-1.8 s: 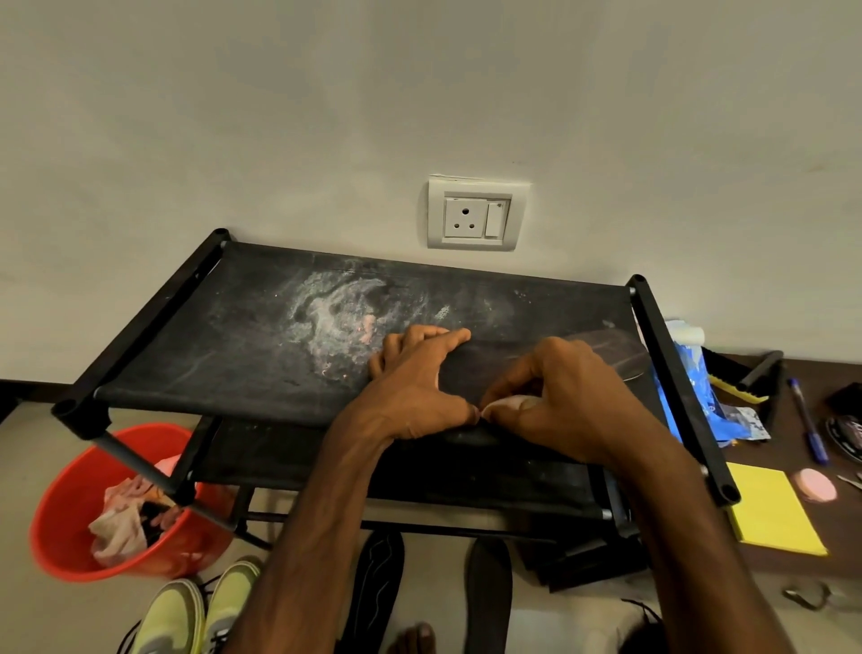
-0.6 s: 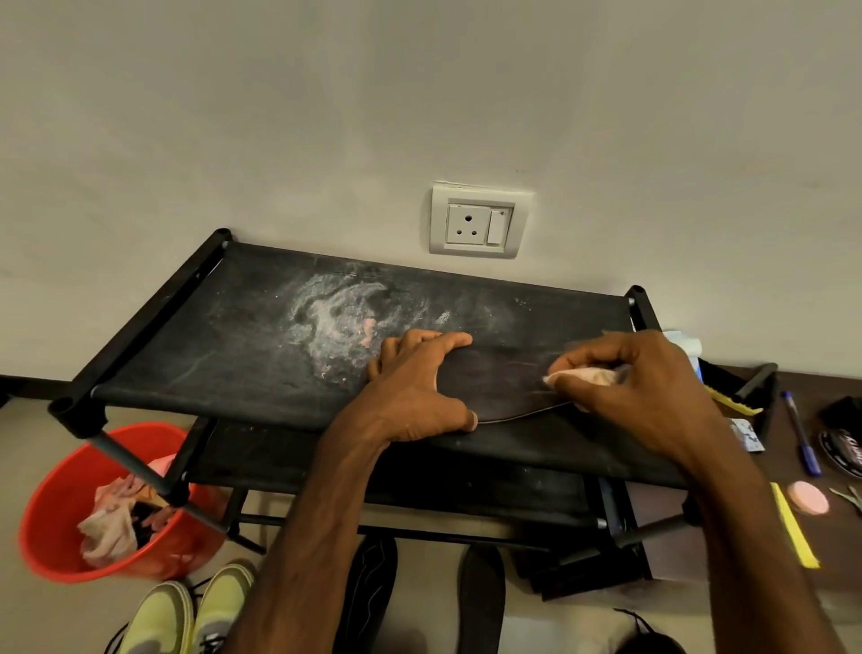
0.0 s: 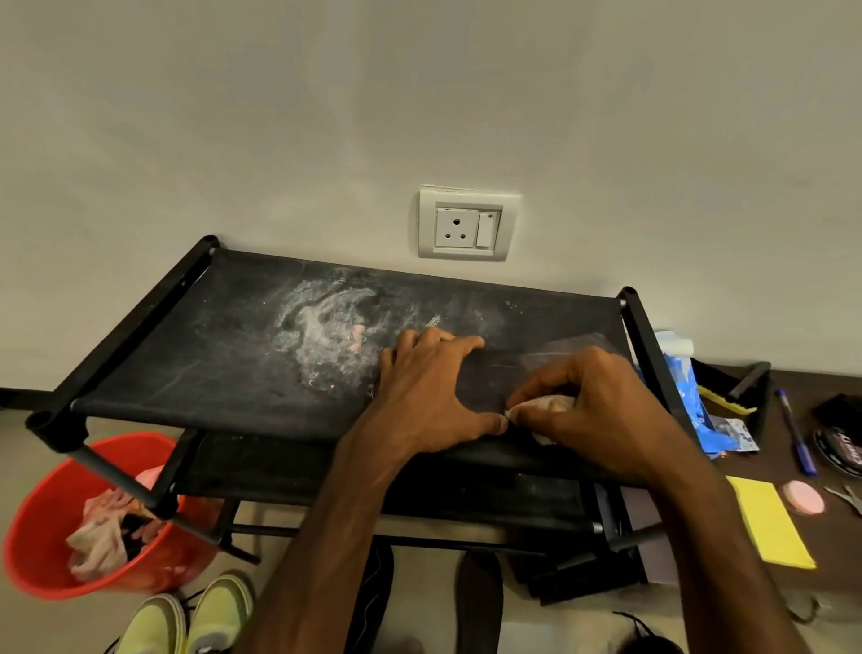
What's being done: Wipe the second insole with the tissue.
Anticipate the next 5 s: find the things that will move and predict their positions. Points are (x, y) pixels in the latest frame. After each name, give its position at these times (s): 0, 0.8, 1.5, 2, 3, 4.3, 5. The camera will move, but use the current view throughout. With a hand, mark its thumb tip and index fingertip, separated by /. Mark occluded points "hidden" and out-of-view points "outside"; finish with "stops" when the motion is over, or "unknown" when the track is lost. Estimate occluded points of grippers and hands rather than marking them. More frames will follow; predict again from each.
dark grey insole: (496, 382) (473, 382) (471, 383) (461, 384) (457, 387) (472, 381) (456, 382)
crumpled white tissue: (545, 407) (505, 381) (507, 393) (495, 362) (479, 370) (520, 394) (493, 393)
left hand: (512, 418)/(484, 330) (480, 425)/(462, 343) (481, 426)/(464, 341) (482, 430)/(466, 347) (478, 426)/(465, 347) (472, 418)/(468, 337) (479, 417)/(468, 338)
right hand: (518, 408)/(513, 410) (489, 376)/(478, 371) (487, 396)/(482, 390) (479, 356)/(475, 349) (462, 368)/(452, 357) (497, 409)/(482, 404) (478, 401)/(462, 399)

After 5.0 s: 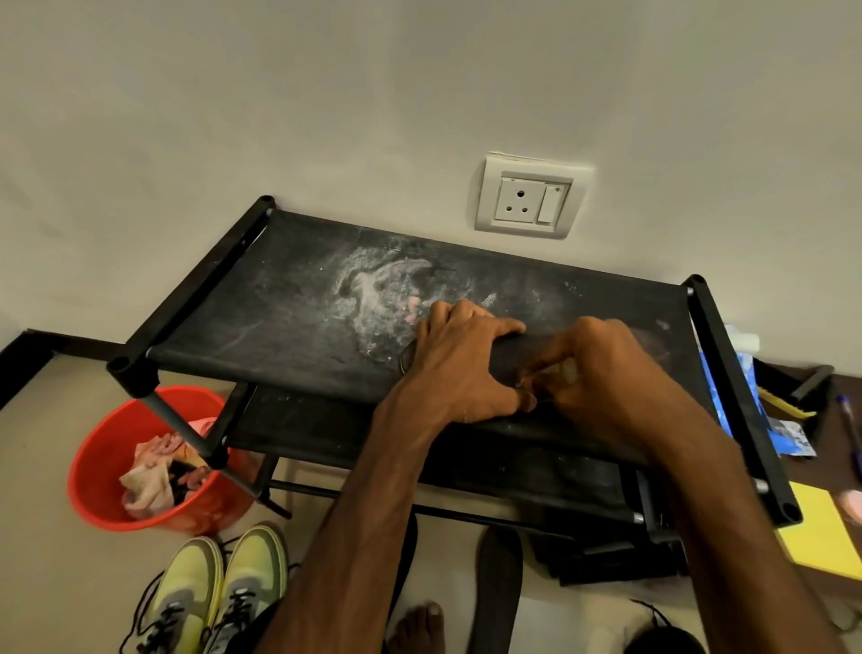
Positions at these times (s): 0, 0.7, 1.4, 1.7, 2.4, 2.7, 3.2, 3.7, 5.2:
crumpled white tissue: (552, 373) (569, 367) (591, 377) (564, 334) (568, 329) (591, 366) (625, 376) (632, 373) (606, 383)
left hand: (536, 396)/(526, 316) (536, 396)/(529, 316) (537, 394)/(528, 315) (537, 395)/(531, 320) (538, 395)/(532, 318) (539, 397)/(528, 313) (524, 393)/(521, 312) (559, 391)/(554, 324) (563, 399)/(557, 323)
right hand: (536, 380)/(520, 377) (550, 378)/(539, 375) (575, 385)/(569, 387) (559, 336)/(547, 335) (556, 327)/(547, 324) (566, 366)/(563, 367) (602, 362)/(600, 364) (628, 371)/(609, 361) (594, 377)/(581, 382)

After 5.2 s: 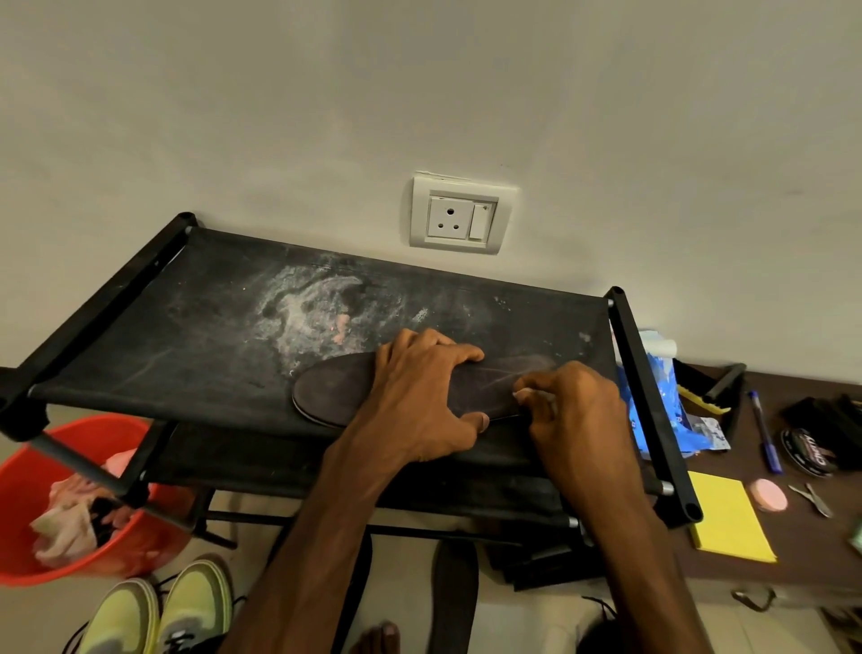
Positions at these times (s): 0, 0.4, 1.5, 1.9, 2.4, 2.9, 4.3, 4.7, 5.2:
dark grey insole: (431, 387) (435, 390) (432, 389) (434, 391) (437, 392) (437, 391) (410, 394) stops
crumpled white tissue: (533, 395) (583, 384) (513, 408) (550, 395) (558, 388) (504, 400) (549, 371) (562, 415) (543, 368)
left hand: (491, 414)/(485, 339) (493, 415)/(487, 343) (488, 415)/(484, 342) (479, 419)/(487, 346) (480, 421)/(489, 347) (484, 421)/(492, 348) (527, 427)/(514, 360) stops
right hand: (522, 390)/(511, 396) (579, 380)/(566, 371) (498, 407)/(481, 402) (536, 391)/(524, 387) (548, 385)/(536, 374) (484, 399)/(471, 390) (542, 369)/(530, 368) (545, 414)/(536, 417) (536, 366)/(523, 365)

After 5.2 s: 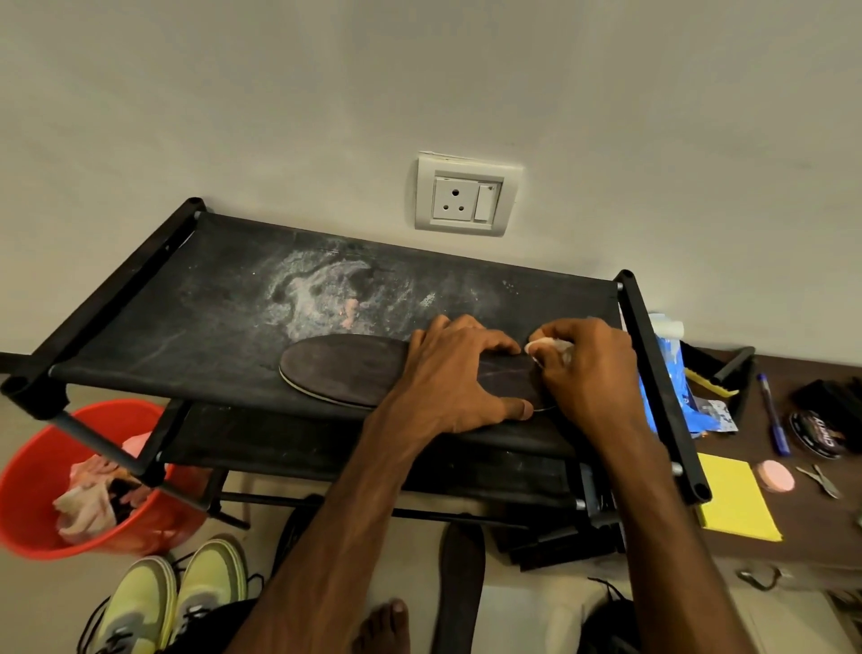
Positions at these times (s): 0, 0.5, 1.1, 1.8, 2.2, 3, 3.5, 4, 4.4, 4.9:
crumpled white tissue: (550, 348) (544, 361) (538, 356) (531, 369) (518, 355) (518, 377) (554, 336) (578, 348) (558, 367) (541, 348)
left hand: (534, 406)/(521, 341) (536, 407)/(522, 345) (531, 405)/(517, 341) (533, 411)/(502, 328) (513, 398)/(500, 329) (528, 410)/(502, 327) (535, 403)/(501, 323) stops
right hand: (542, 346)/(529, 345) (527, 358)/(519, 359) (521, 350)/(516, 343) (505, 373)/(499, 367) (500, 348)/(493, 338) (492, 385)/(481, 383) (538, 319)/(535, 315) (567, 339)/(561, 328) (546, 370)/(528, 362) (529, 353)/(515, 339)

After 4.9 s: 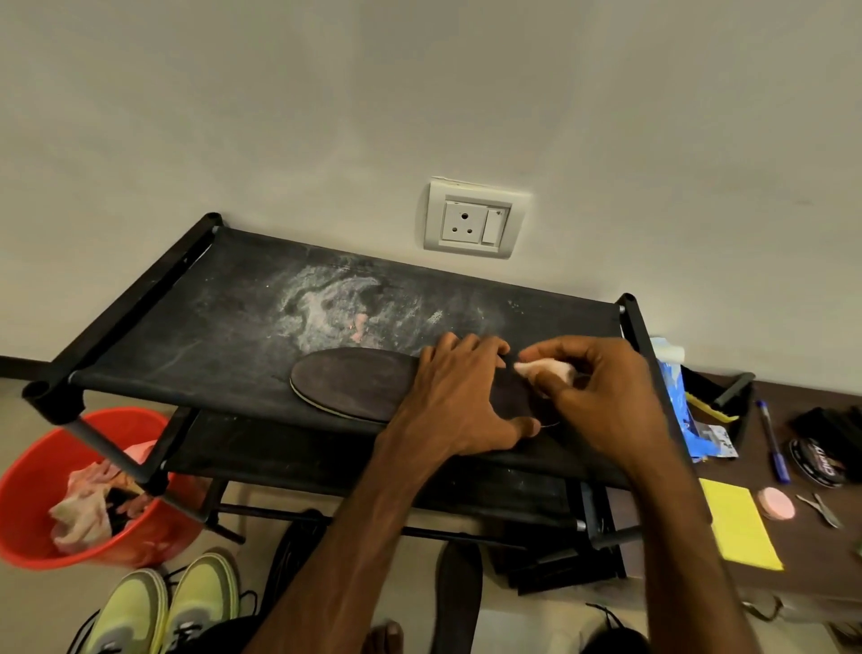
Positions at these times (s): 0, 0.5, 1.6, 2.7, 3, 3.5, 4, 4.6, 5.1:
dark grey insole: (427, 391) (425, 386) (460, 391) stops
crumpled white tissue: (545, 369) (527, 378) (501, 388) (508, 400) (554, 382) (543, 372) (536, 372) (519, 381) (568, 381)
left hand: (537, 422)/(510, 348) (501, 424)/(477, 345) (505, 423)/(490, 361) (506, 428)/(483, 358) stops
right hand: (533, 374)/(520, 360) (519, 383)/(502, 368) (489, 386)/(473, 384) (486, 403)/(480, 405) (544, 381)/(533, 372) (534, 369)/(522, 363) (526, 365)/(521, 358) (506, 381)/(495, 373) (563, 388)/(542, 372)

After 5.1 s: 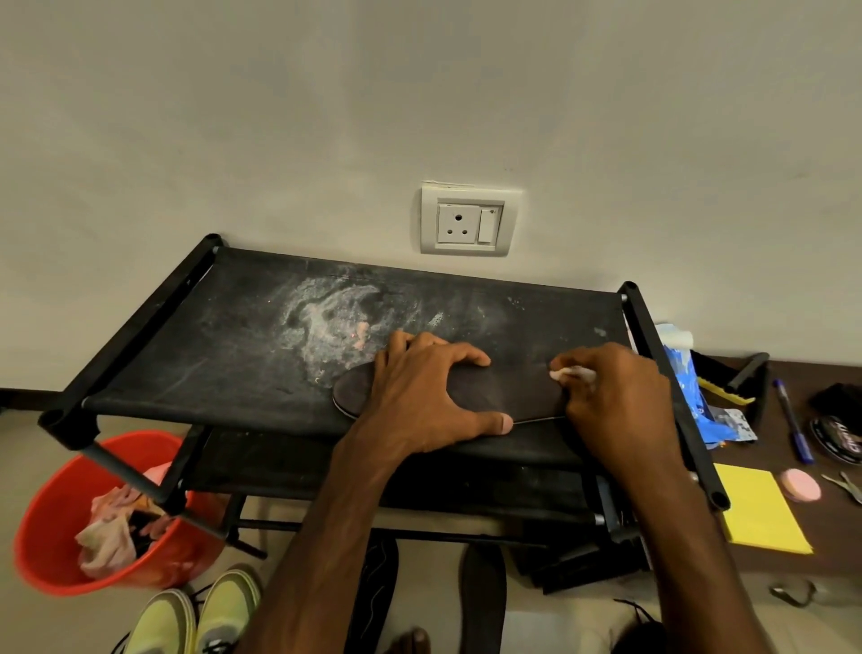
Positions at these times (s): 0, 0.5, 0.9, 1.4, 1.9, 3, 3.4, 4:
crumpled white tissue: (574, 375) (560, 395) (594, 364) (584, 397) (596, 375) (593, 377) (595, 365) (598, 384)
right hand: (569, 382)/(547, 367) (566, 403)/(530, 403) (593, 372)/(569, 356) (578, 399)/(561, 398) (595, 383)/(573, 370) (584, 375)/(580, 373) (586, 361)/(583, 354) (594, 379)/(602, 380)

